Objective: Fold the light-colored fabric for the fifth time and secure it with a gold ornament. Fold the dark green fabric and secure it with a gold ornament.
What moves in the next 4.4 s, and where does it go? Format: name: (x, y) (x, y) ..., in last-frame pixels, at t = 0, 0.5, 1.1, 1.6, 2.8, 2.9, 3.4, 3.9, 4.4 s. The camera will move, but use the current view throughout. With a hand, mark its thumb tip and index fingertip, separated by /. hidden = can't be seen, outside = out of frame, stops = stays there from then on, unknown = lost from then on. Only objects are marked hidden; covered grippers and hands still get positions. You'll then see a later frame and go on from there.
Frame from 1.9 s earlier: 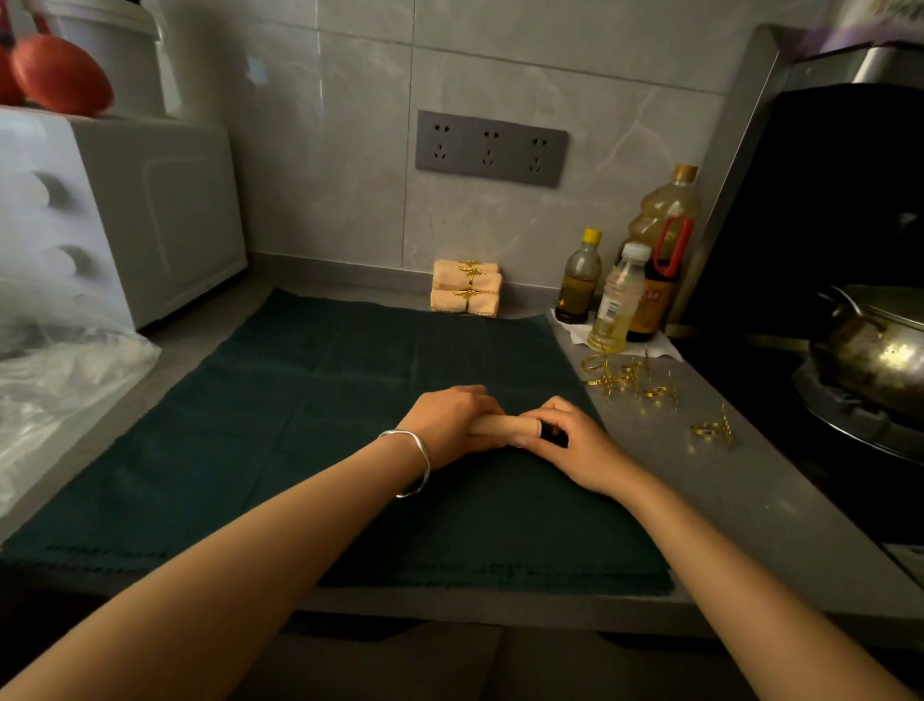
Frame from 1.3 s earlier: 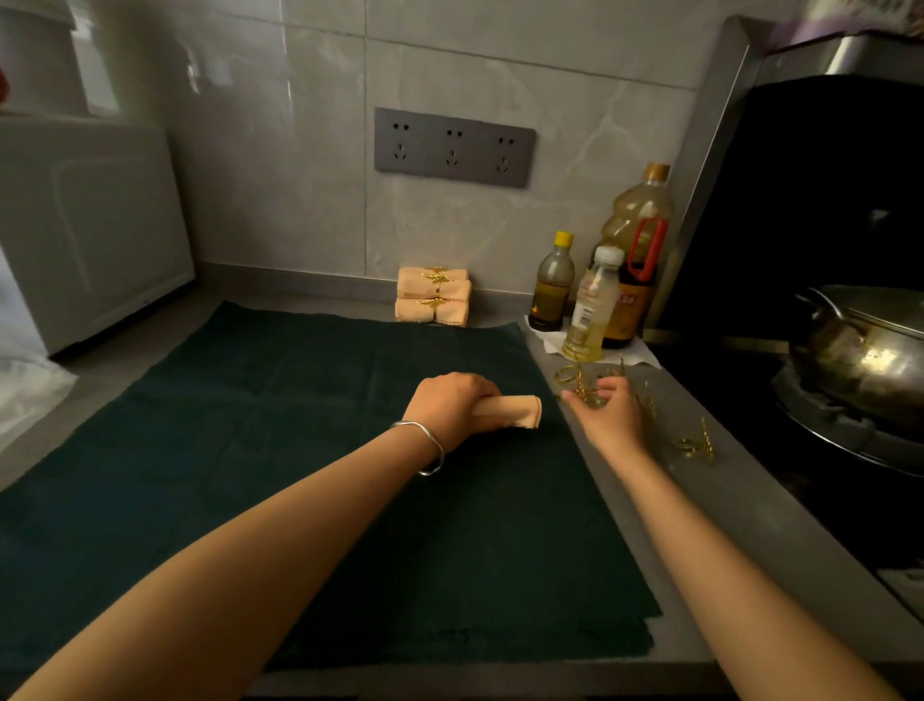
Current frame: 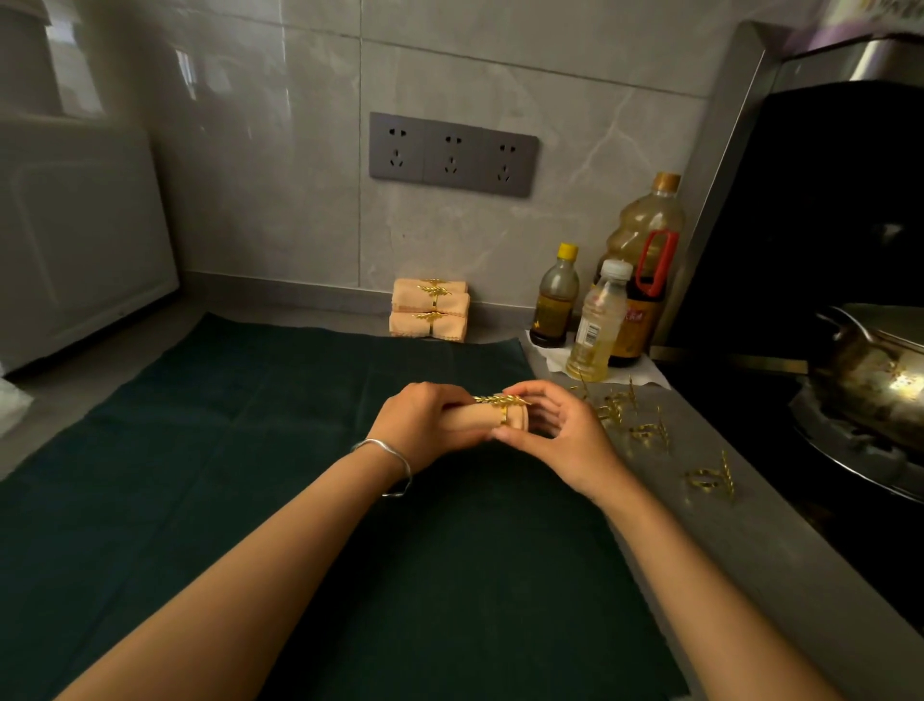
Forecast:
rolled peach napkin: (471, 418) (469, 419) (476, 417) (487, 435) (486, 438) (474, 418) (437, 262) (431, 271) (429, 273)
gold leaf napkin ring: (502, 406) (502, 411) (484, 409) (487, 428) (489, 427) (477, 410) (438, 256) (432, 266) (430, 265)
left hand: (487, 433)/(481, 400) (489, 435)/(493, 394) (492, 438)/(487, 400) (463, 457)/(470, 406) (437, 411)/(433, 410) (422, 402)/(418, 388) (409, 258)/(408, 249) (406, 281)/(398, 261) (417, 412)/(401, 354)
right hand: (495, 434)/(503, 392) (511, 426)/(509, 397) (515, 425)/(516, 397) (531, 455)/(535, 421) (516, 436)/(531, 401) (513, 425)/(528, 387) (474, 267)/(481, 253) (460, 275)/(473, 260) (452, 371)/(463, 331)

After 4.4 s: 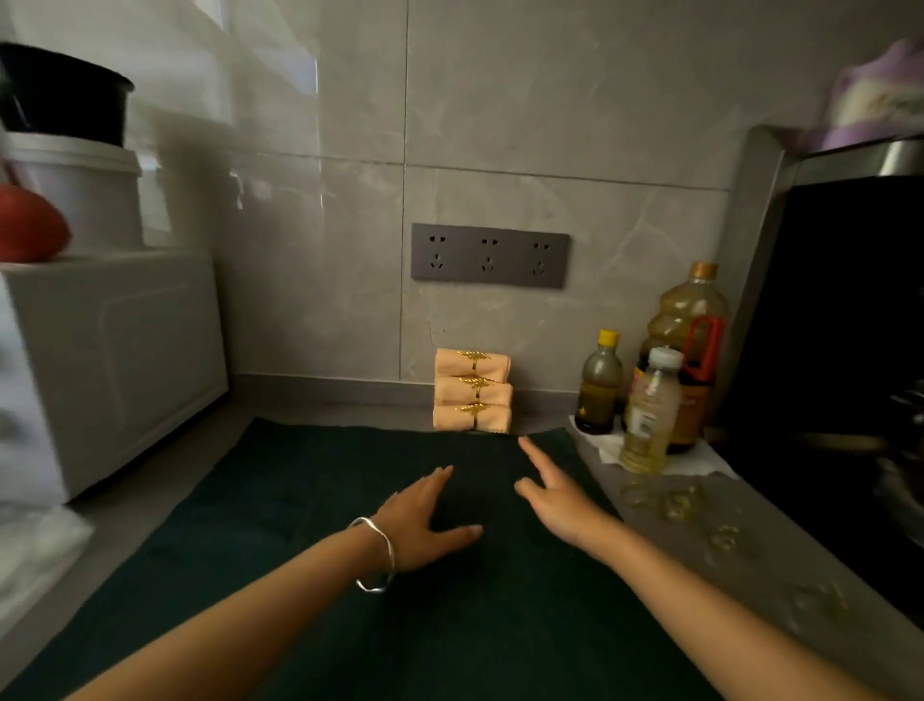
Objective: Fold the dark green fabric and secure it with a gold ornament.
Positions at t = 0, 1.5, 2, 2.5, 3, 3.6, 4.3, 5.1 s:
dark green napkin: (404, 578) (402, 530) (442, 623) (440, 572) (439, 571) (429, 564) (432, 548) (440, 546)
left hand: (480, 527)/(456, 459) outside outside (321, 500)/(316, 493) (335, 481)/(330, 474) (400, 597)/(389, 537) (324, 600)/(300, 540) (363, 697)/(372, 582)
right hand: (511, 476)/(516, 430) outside outside (538, 510)/(537, 510) (518, 493)/(519, 489) (423, 571)/(420, 530) (550, 589)/(558, 539) outside/(506, 590)

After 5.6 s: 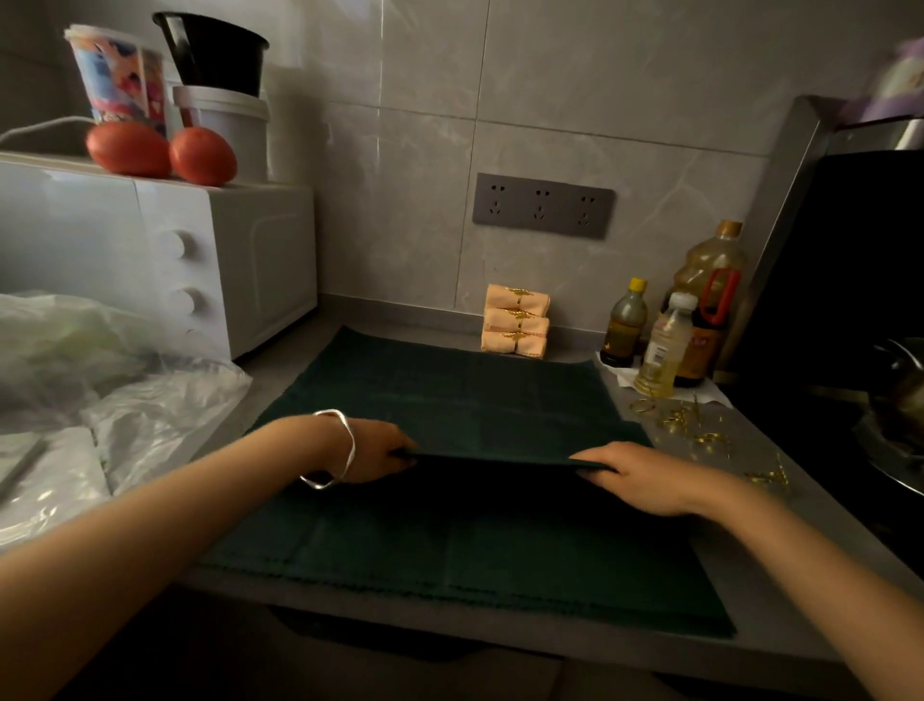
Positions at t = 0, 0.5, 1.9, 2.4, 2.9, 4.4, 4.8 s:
dark green napkin: (484, 448) (487, 464) (475, 455) (490, 461) (484, 458) (465, 451) (452, 466)
left hand: (415, 459)/(420, 462) (410, 427)/(402, 427) (477, 441)/(476, 411) (483, 446)/(477, 412) (482, 446)/(475, 411) (399, 422)/(398, 415) (406, 450)/(402, 443)
right hand: (577, 472)/(548, 476) (561, 451)/(560, 455) (481, 439)/(487, 413) (602, 454)/(618, 432) (505, 424)/(513, 403) (424, 479)/(407, 463) (486, 484)/(471, 474)

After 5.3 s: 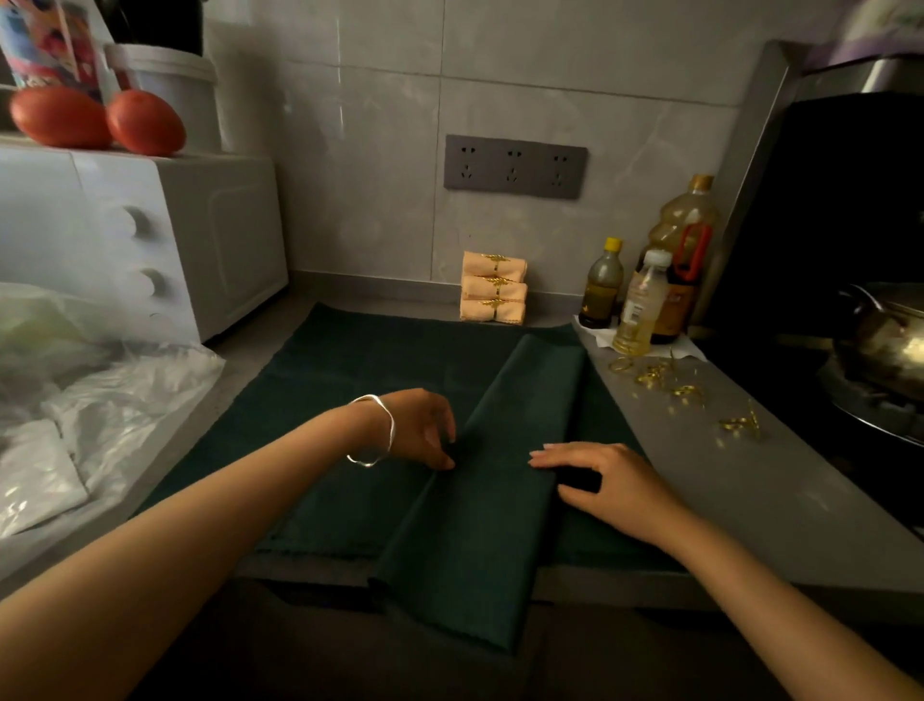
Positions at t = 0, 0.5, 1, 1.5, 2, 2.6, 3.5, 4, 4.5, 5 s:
dark green napkin: (498, 455) (512, 455) (536, 354) (545, 413) (541, 409) (545, 432) (551, 425) (551, 459) (548, 441) (542, 420)
left hand: (454, 463)/(455, 441) (536, 415)/(545, 436) (483, 361)/(478, 398) (504, 414)/(495, 428) (500, 416)/(494, 423) (508, 443)/(500, 456) (521, 482)/(538, 423) (514, 530)/(548, 465) (501, 463)/(523, 444) (507, 420)/(497, 434)
right hand: (552, 487)/(525, 458) (531, 478)/(509, 461) (564, 333)/(564, 335) (569, 390)/(565, 390) (552, 370)/(555, 387) (580, 442)/(602, 460) (560, 497)/(552, 434) (590, 529)/(553, 464) (594, 497)/(562, 463) (571, 421)/(581, 419)

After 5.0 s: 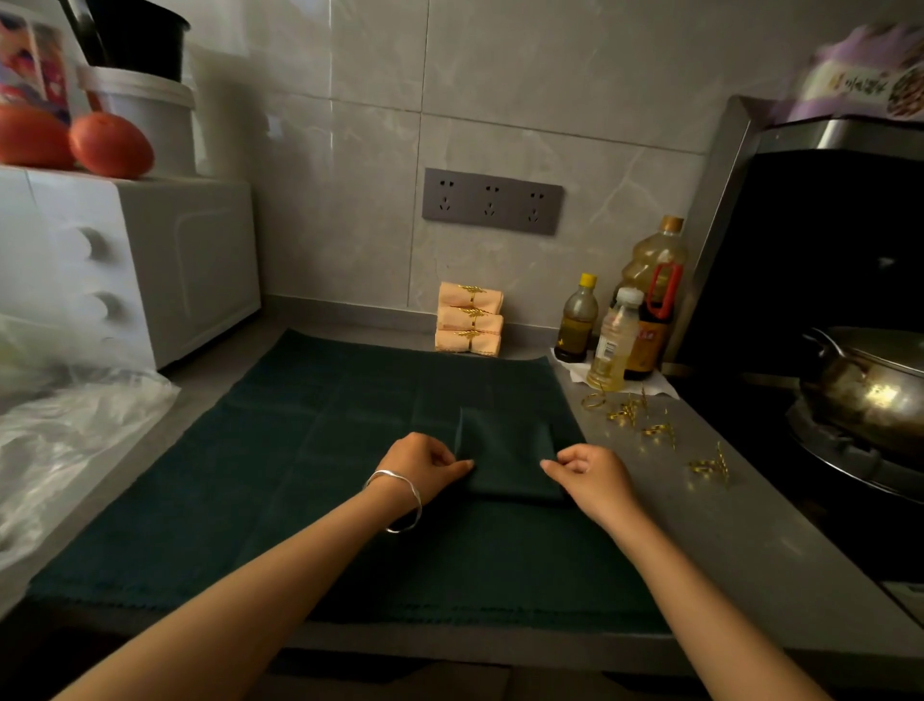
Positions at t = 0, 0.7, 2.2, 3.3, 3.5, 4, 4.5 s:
dark green napkin: (508, 460) (506, 461) (508, 486) (504, 490) (514, 495) (510, 495) (511, 514)
left hand: (472, 460)/(460, 475) (495, 486)/(489, 439) (464, 482)/(444, 474) (499, 507)/(503, 455) (496, 511)/(511, 463) (487, 494)/(500, 470) (466, 518)/(471, 500)
right hand: (539, 461)/(549, 459) (514, 481)/(522, 440) (545, 488)/(563, 490) (506, 483)/(501, 446) (533, 516)/(516, 472) (542, 514)/(525, 482) (554, 526)/(544, 509)

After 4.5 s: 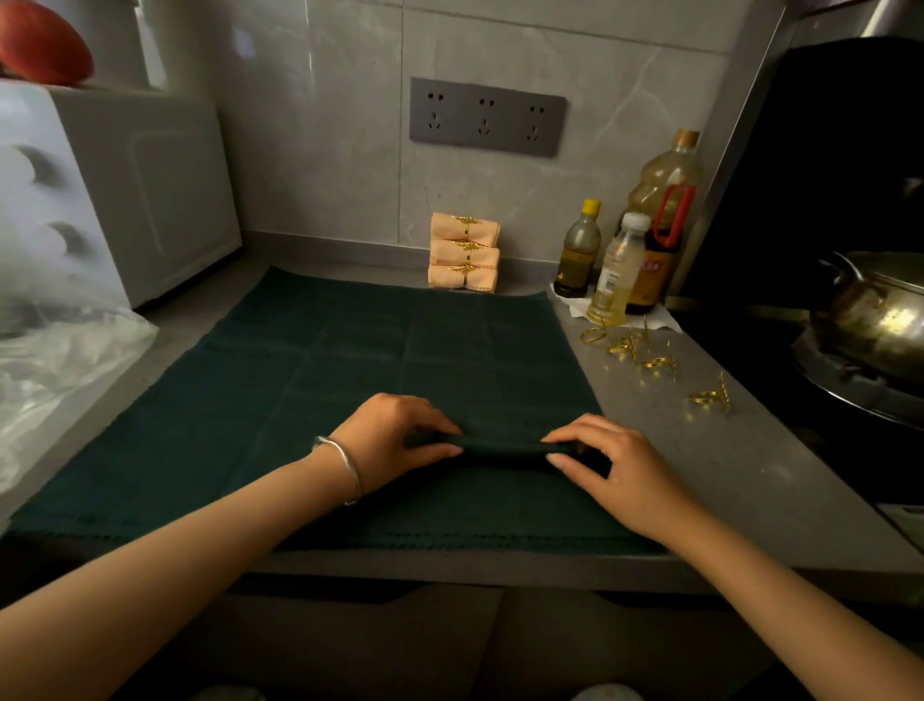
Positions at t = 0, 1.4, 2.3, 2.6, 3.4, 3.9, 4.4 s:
dark green napkin: (505, 445) (523, 414) (577, 383) (538, 352) (476, 347) (475, 346) (478, 358)
gold leaf napkin ring: (710, 396) (710, 396) (711, 396) (613, 373) (497, 331) (492, 329) (501, 344)
left hand: (458, 450)/(464, 432) (526, 424)/(522, 395) (595, 392)/(589, 368) (553, 359)/(548, 336) (487, 359)/(484, 339) (488, 356)/(486, 326) (495, 371)/(502, 331)
right hand: (549, 456)/(539, 440) (534, 427)/(533, 404) (686, 398)/(714, 382) (593, 387)/(605, 352) (493, 359)/(498, 324) (508, 343)/(501, 321) (505, 367)/(504, 339)

